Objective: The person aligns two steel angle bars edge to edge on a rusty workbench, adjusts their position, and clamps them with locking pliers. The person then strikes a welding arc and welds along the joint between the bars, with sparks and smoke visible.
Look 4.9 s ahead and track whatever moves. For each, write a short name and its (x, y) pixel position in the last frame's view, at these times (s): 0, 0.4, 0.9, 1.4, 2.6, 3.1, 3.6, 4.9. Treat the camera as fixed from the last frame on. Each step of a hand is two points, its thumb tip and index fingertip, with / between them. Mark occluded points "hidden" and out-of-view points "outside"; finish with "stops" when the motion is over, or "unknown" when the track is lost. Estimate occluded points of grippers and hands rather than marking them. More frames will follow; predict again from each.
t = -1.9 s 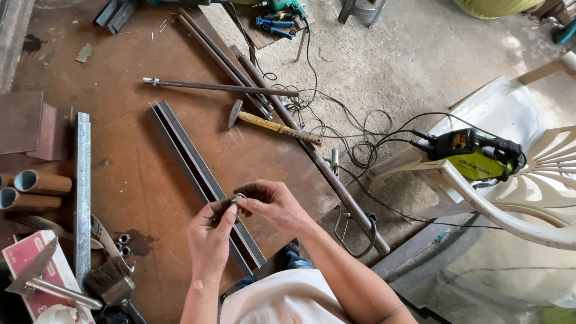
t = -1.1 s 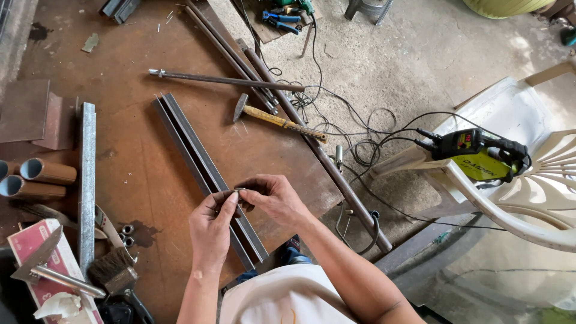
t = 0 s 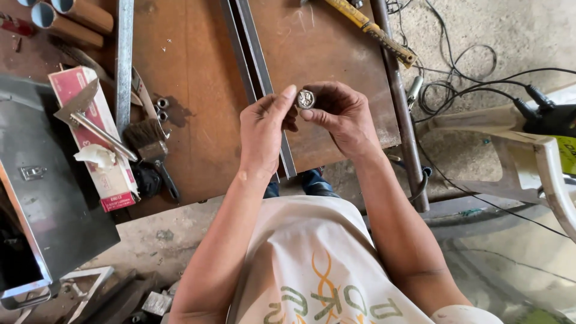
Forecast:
small round metal nut: (305, 99) (307, 116) (280, 124) (272, 87) (259, 151) (260, 152) (264, 149) (264, 95)
dark steel angle bar: (247, 67) (247, 67) (247, 67) (222, 71) (240, 60) (235, 64) (232, 67) (212, 71)
dark steel angle bar: (262, 63) (262, 63) (262, 63) (262, 63) (261, 79) (262, 84) (269, 89) (267, 92)
left hand: (289, 92)/(297, 105) (304, 116)/(303, 118) (272, 121)/(275, 126) (265, 101)/(256, 107) unknown
right hand: (305, 115)/(308, 93) (305, 130)/(308, 111) (277, 131)/(279, 117) (270, 95)/(274, 80) (256, 153)/(263, 145) (258, 153)/(265, 146) (263, 150)/(267, 142) (268, 100)/(262, 87)

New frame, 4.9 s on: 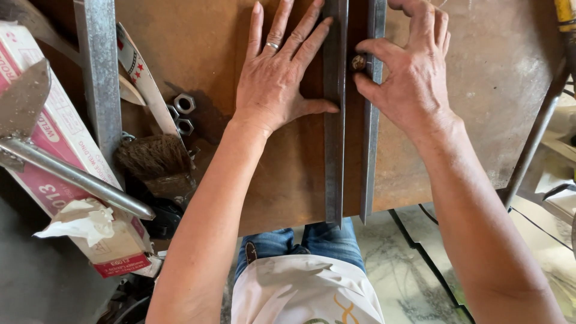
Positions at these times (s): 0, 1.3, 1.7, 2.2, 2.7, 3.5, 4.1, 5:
small round metal nut: (359, 63) (376, 67) stops
dark steel angle bar: (336, 67) (345, 93) (337, 91) (337, 89) (335, 94) (342, 100) (355, 140) (402, 107)
dark steel angle bar: (374, 67) (374, 96) stops
left hand: (330, 114)/(328, 18) (326, 132)/(327, 33) (331, 135)/(334, 42) (332, 136)/(335, 45) (332, 133)/(331, 44) (337, 121)/(328, 36) (351, 120)/(335, 31) (361, 100)/outside
right hand: (364, 76)/(363, 52) (328, 227)/(323, 220) (323, 221)/(321, 219) (325, 223)/(322, 224) (326, 226)/(325, 220) (343, 229)/(337, 228) (331, 212)/(323, 207) (358, 202)/(353, 197)

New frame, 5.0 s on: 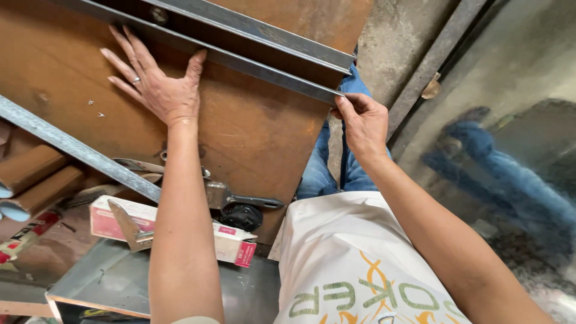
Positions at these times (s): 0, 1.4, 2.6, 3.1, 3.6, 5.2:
small round metal nut: (159, 15) (159, 15) (159, 15) (159, 15) (159, 15) (161, 39)
dark steel angle bar: (184, 38) (172, 38) (168, 45) (177, 47) (173, 44) (187, 63)
left hand: (205, 53)/(121, 27) (212, 56)/(130, 25) (210, 62)/(128, 35) (212, 60)/(131, 35) (212, 60)/(133, 34) (206, 72)/(128, 48)
right hand: (339, 98)/(334, 98) (346, 110)/(343, 110) (343, 110)/(341, 111) (343, 110)/(340, 112) (345, 109)/(342, 111) (184, 45)/(154, 26)

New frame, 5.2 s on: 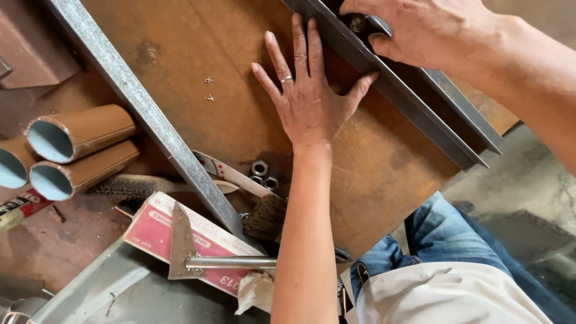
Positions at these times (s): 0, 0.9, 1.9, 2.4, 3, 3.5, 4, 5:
small round metal nut: (357, 24) (379, 19) stops
dark steel angle bar: (369, 63) (360, 61) (348, 69) (359, 62) (357, 51) (391, 59) (370, 51) (360, 41)
left hand: (373, 78)/(308, 19) (373, 81)/(307, 26) (358, 86)/(296, 41) (376, 86)/(320, 34) (379, 82)/(326, 26) (380, 59)/(324, 9) (324, 2)/outside (330, 3)/outside

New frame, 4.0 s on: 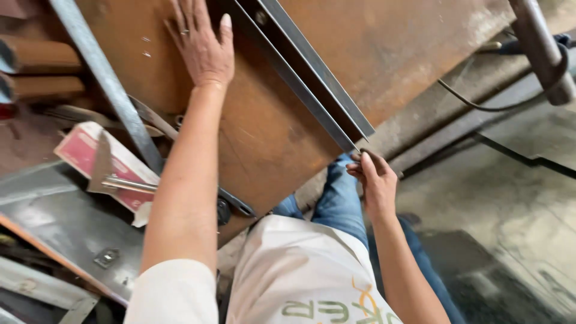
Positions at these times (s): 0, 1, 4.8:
dark steel angle bar: (279, 63) (271, 54) (294, 63)
left hand: (227, 13)/outside (234, 16)/outside (192, 78)/(177, 77)

